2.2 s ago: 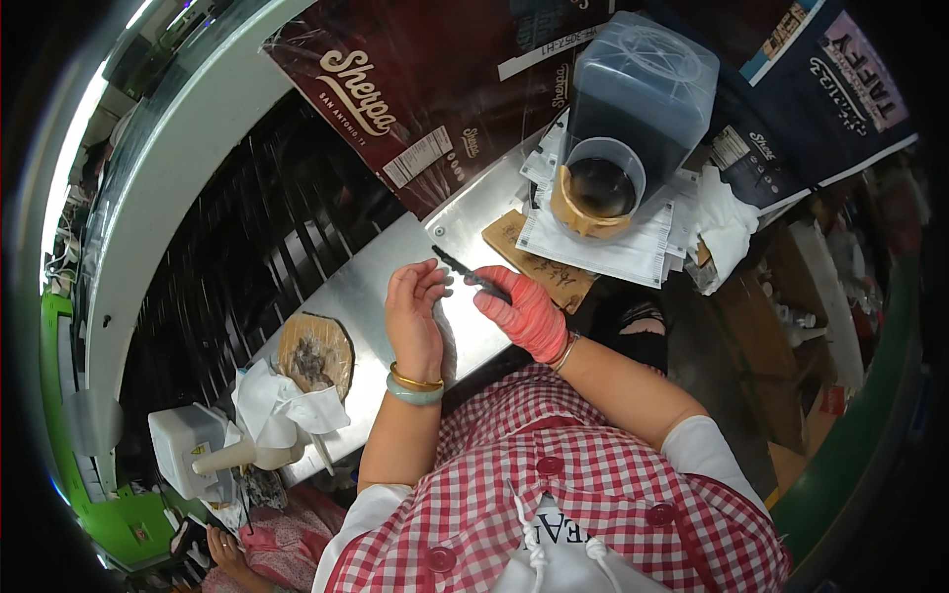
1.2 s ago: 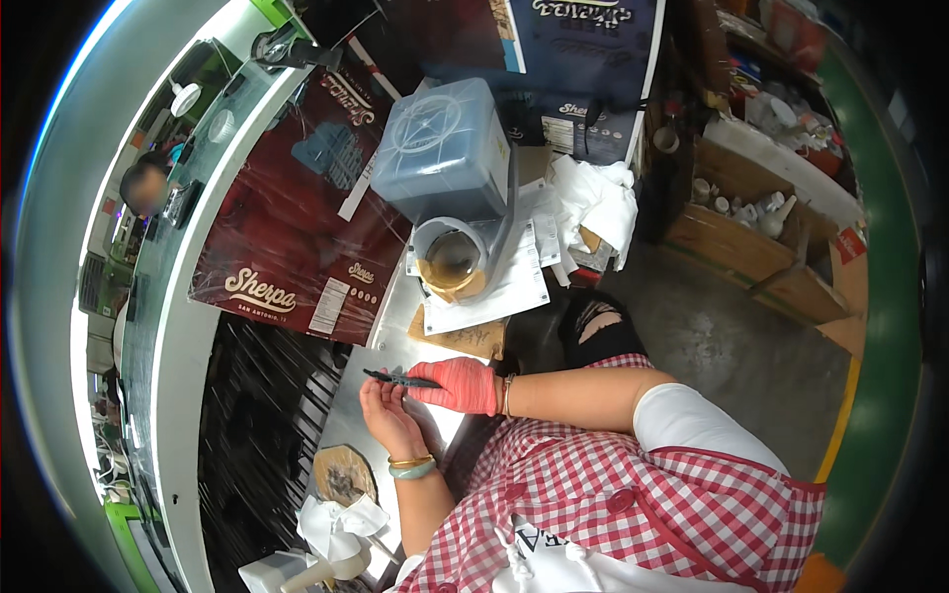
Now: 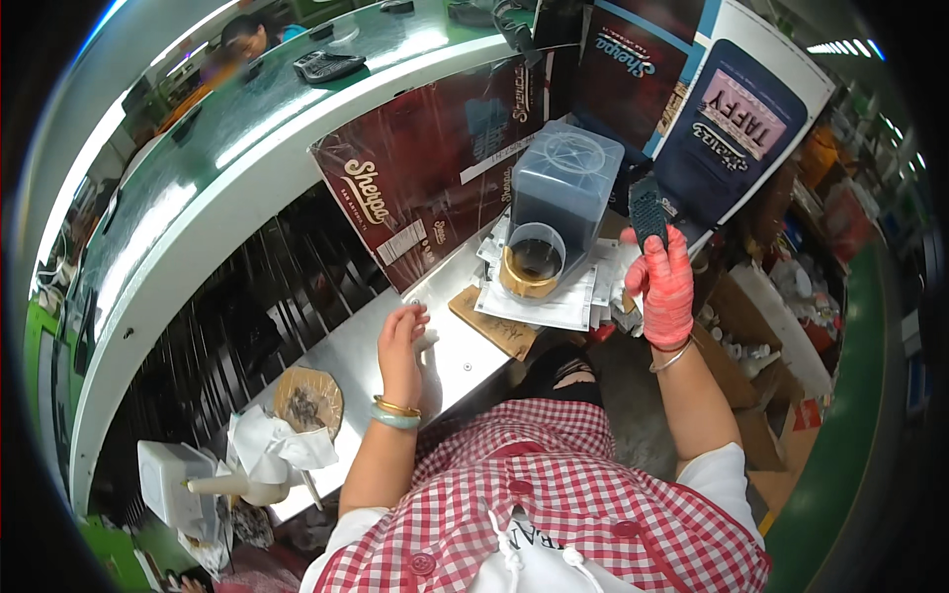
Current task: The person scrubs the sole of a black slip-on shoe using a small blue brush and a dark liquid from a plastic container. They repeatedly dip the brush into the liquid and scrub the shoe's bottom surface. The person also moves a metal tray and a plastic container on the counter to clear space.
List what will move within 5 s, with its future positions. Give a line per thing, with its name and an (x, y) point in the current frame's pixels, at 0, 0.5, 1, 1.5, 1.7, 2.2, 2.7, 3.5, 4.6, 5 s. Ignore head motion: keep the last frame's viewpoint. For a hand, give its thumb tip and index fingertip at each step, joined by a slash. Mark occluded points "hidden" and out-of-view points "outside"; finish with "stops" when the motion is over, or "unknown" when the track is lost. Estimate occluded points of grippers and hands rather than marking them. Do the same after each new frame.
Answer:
small blue brush: (648, 212) (658, 215) (646, 187) (653, 201) (643, 213) (605, 229) (534, 313) (407, 370) (643, 307) (641, 283)
translucent plastic container with dark liquid: (559, 203) (559, 199) (564, 192) (563, 200) (562, 206) (537, 218) (451, 292) (374, 342) (381, 346) (381, 346)
stack of square cardboard sheets: hidden hidden hidden hidden hidden (570, 241) (570, 241) (570, 241) (570, 241) (529, 240)
white printed liner papers: (546, 298) (546, 298) (558, 300) (535, 313) (532, 320) (536, 323) (459, 406) (397, 441) (559, 414) (559, 414)
left hand: (408, 314)/(419, 308) (497, 166)/(517, 175) (518, 158)/(539, 164) (521, 153)/(542, 163) (520, 168)/(538, 176) (468, 183)/(485, 183) (381, 247)/(405, 245) (323, 305)/(345, 301) (502, 322)/(512, 324) (517, 309)/(521, 315)
right hand: (653, 240)/(642, 230) (634, 225)/(634, 203) (621, 189)/(619, 168) (622, 203)/(624, 179) (617, 215)/(615, 191) (584, 229)/(605, 200) (511, 312)/(506, 274) (395, 363)/(399, 333) (631, 320)/(630, 318) (630, 289)/(617, 292)

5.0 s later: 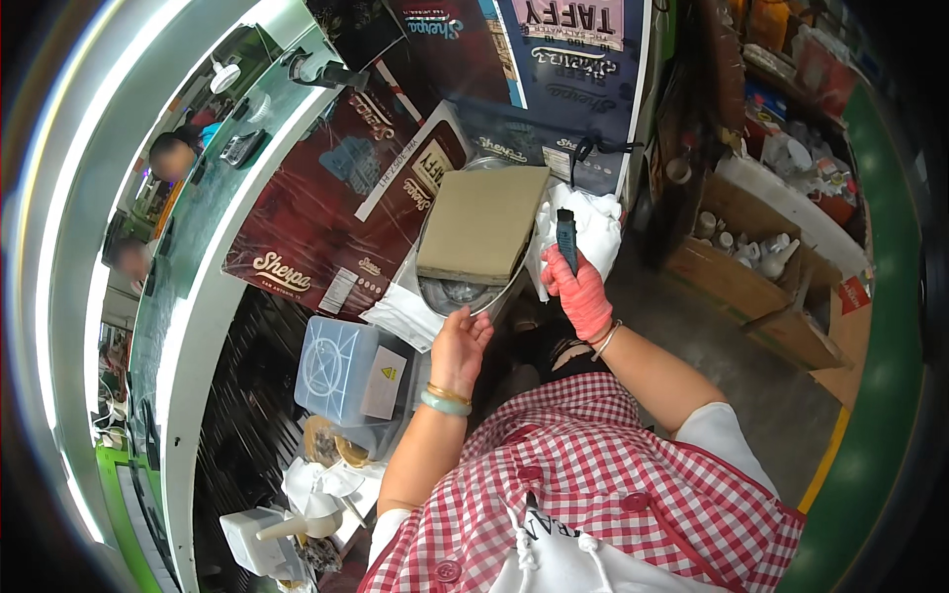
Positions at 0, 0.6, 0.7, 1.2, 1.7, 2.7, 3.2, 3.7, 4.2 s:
small blue brush: (566, 240) (631, 246) (653, 256) (709, 258) (726, 299) (636, 244) (593, 198) (560, 206) (523, 211)
oval metal tray: (472, 259) (493, 333) (507, 337) (479, 321) (463, 326) (341, 363) stops
stack of square cardboard sheets: (482, 224) (525, 300) (542, 305) (582, 236) (595, 240) (517, 233) (492, 226) (485, 320) (481, 330)
left hand: (459, 309)/(468, 312) (457, 415)/(468, 408) (466, 417)/(476, 412) (451, 415)/(460, 405) (430, 414)/(440, 404) (306, 478)/(315, 465) (451, 383)/(477, 370) (462, 376)/(469, 361) (456, 383)/(462, 368)
right hand: (553, 252)/(545, 259) (596, 262)/(613, 266) (616, 269)/(634, 274) (668, 255)/(675, 263) (692, 290)/(693, 294) (596, 254)/(605, 255) (561, 215)/(572, 217) (548, 221)/(559, 219) (548, 228)/(550, 207)

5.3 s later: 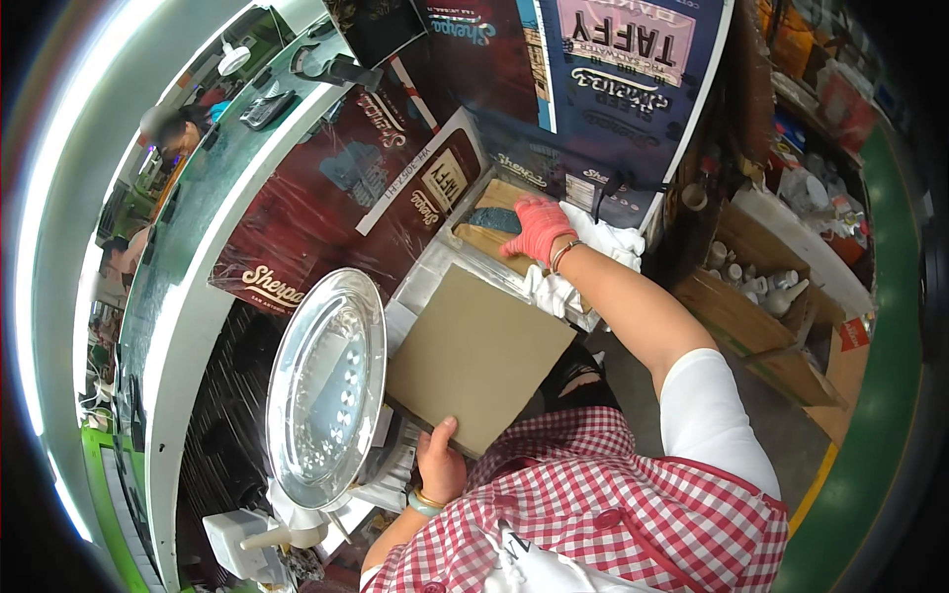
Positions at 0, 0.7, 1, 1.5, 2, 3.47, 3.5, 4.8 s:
small blue brush: (494, 219) (501, 208) (527, 192) (584, 242) (583, 278) (588, 283) (591, 282) (461, 365)
oval metal tray: (328, 387) (328, 387) (328, 387) (328, 387) (328, 387) (328, 387) (328, 387) (354, 379)
stack of square cardboard sheets: (477, 356) (463, 344) (470, 342) (490, 254) (497, 240) (497, 234) stops
left hand: (448, 422)/(452, 402) (452, 404)/(458, 388) (461, 401)/(471, 385) (481, 290)/(491, 280) (473, 276)/(477, 268) (489, 301)/(473, 282) (492, 304)/(477, 285) (270, 430)/(287, 422)
right hand: (506, 251)/(521, 206) (524, 215)/(525, 194) (517, 214)/(538, 196) (581, 251)/(586, 227) (588, 290)/(586, 262) (585, 297)/(588, 270) (585, 297)/(588, 271) (428, 386)/(424, 393)

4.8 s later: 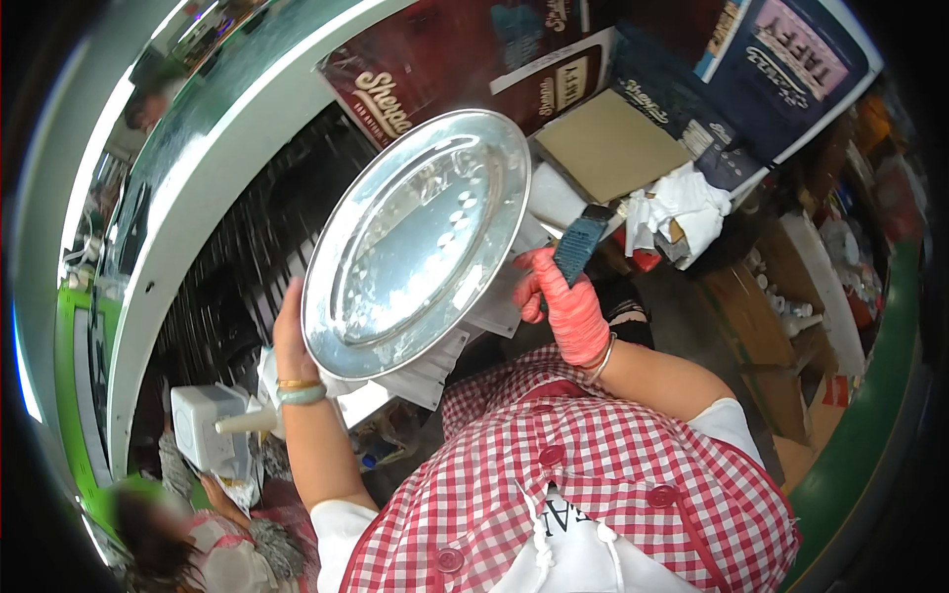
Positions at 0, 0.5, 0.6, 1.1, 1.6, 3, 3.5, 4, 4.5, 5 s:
small blue brush: (580, 243) (642, 281) (673, 298) (713, 318) (687, 308) (491, 236) (515, 242) (533, 270) (642, 154) (696, 245)
oval metal tray: (417, 243) (466, 214) (547, 205) (600, 166) (601, 166) (597, 158) stops
white printed paper sheet: hidden hidden hidden hidden hidden hidden hidden (505, 284) (579, 172) (574, 184)
left hand: (297, 282)/(319, 276) (330, 304)/(350, 280) (397, 285)/(415, 261) (529, 203)/(537, 200) (533, 216)/(520, 203) (335, 206)/(377, 207) (334, 221)/(359, 213) (291, 288)/(311, 256) (449, 367)/(475, 344) (564, 366)/(578, 361)
right hand: (542, 254)/(520, 267) (607, 272)/(582, 271) (643, 283)/(617, 276) (689, 301)/(668, 291) (663, 294)/(646, 291) (454, 238)/(474, 199) (488, 241)/(493, 210) (546, 276)/(536, 244) (627, 156)/(624, 159) (687, 243)/(681, 223)

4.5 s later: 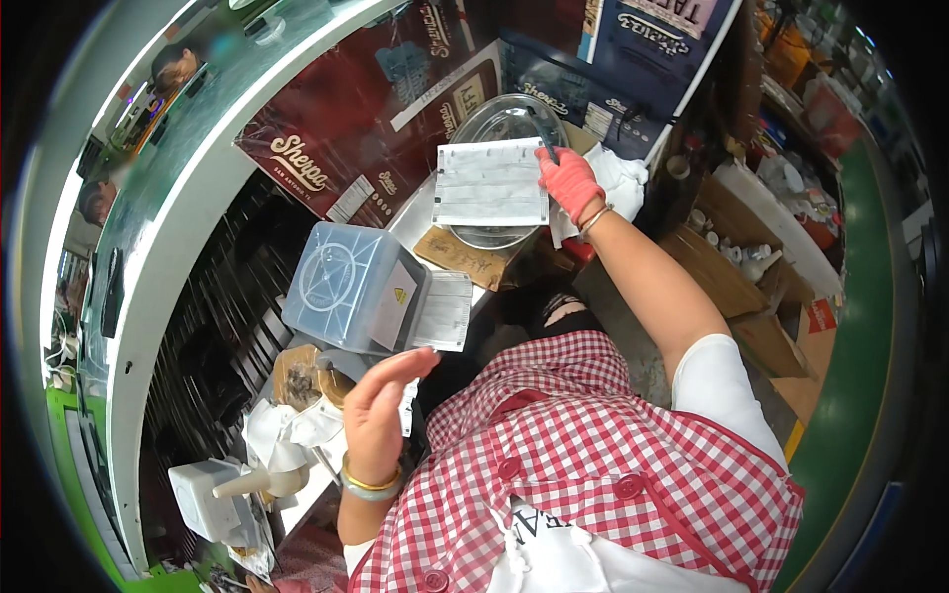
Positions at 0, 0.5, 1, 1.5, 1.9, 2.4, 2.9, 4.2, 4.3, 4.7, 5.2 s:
small blue brush: (550, 150) (614, 217) (728, 335) (673, 331) (688, 335) (662, 345) (683, 344) (677, 325) (677, 322) (678, 315) (637, 307)
crumpled white tissue: hidden hidden (567, 312) (567, 312) (567, 312) (567, 312) (561, 317) (653, 290) (668, 300) (573, 158) hidden
left hand: (398, 384)/(417, 358) (522, 367)/(536, 359) (590, 350)/(591, 355) (577, 328)/(567, 329) (555, 326)/(545, 324) (564, 334)/(554, 330) (558, 320)/(544, 317) (645, 293)/(638, 290) (663, 301)/(656, 285) (597, 184)/(573, 157) (552, 351)/(553, 328)
right hand: (535, 156)/(534, 159) (603, 217)/(594, 201) (717, 326)/(710, 322) (667, 321)/(663, 321) (675, 328)/(668, 327) (655, 336)/(648, 336) (671, 336)/(661, 338) (675, 319)/(667, 321) (674, 317)/(665, 319) (668, 310)/(661, 305) (613, 309)/(602, 301)

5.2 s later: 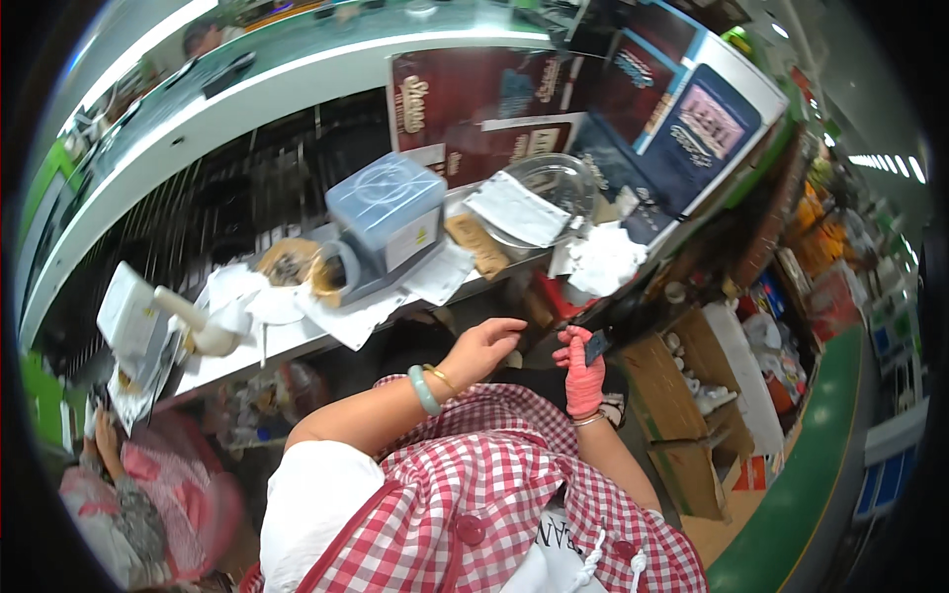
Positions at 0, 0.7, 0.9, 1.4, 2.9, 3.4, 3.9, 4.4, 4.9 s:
small blue brush: (596, 347) (494, 285) (486, 286) (487, 221) (584, 139) (606, 169) (613, 152) (621, 151) (552, 201)
translucent plastic container with dark liquid: (380, 225) (380, 225) (380, 225) (385, 227) (500, 120) (533, 158) (538, 163) (545, 169) (548, 167)
left hand: (515, 342)/(522, 327) (307, 315)/(309, 300) (330, 254)/(315, 220) (344, 178)/(359, 189) (493, 53)/(494, 70) (532, 99)/(531, 119) (530, 106)/(533, 123) (524, 128)/(527, 135) (369, 290)/(358, 266)
right hand: (576, 339)/(569, 330) (477, 285)/(472, 279) (466, 291)/(459, 283) (459, 212)/(469, 194) (578, 119)/(586, 105) (597, 155)/(599, 143) (598, 142)/(596, 131) (608, 144)/(607, 135) (544, 209)/(548, 183)

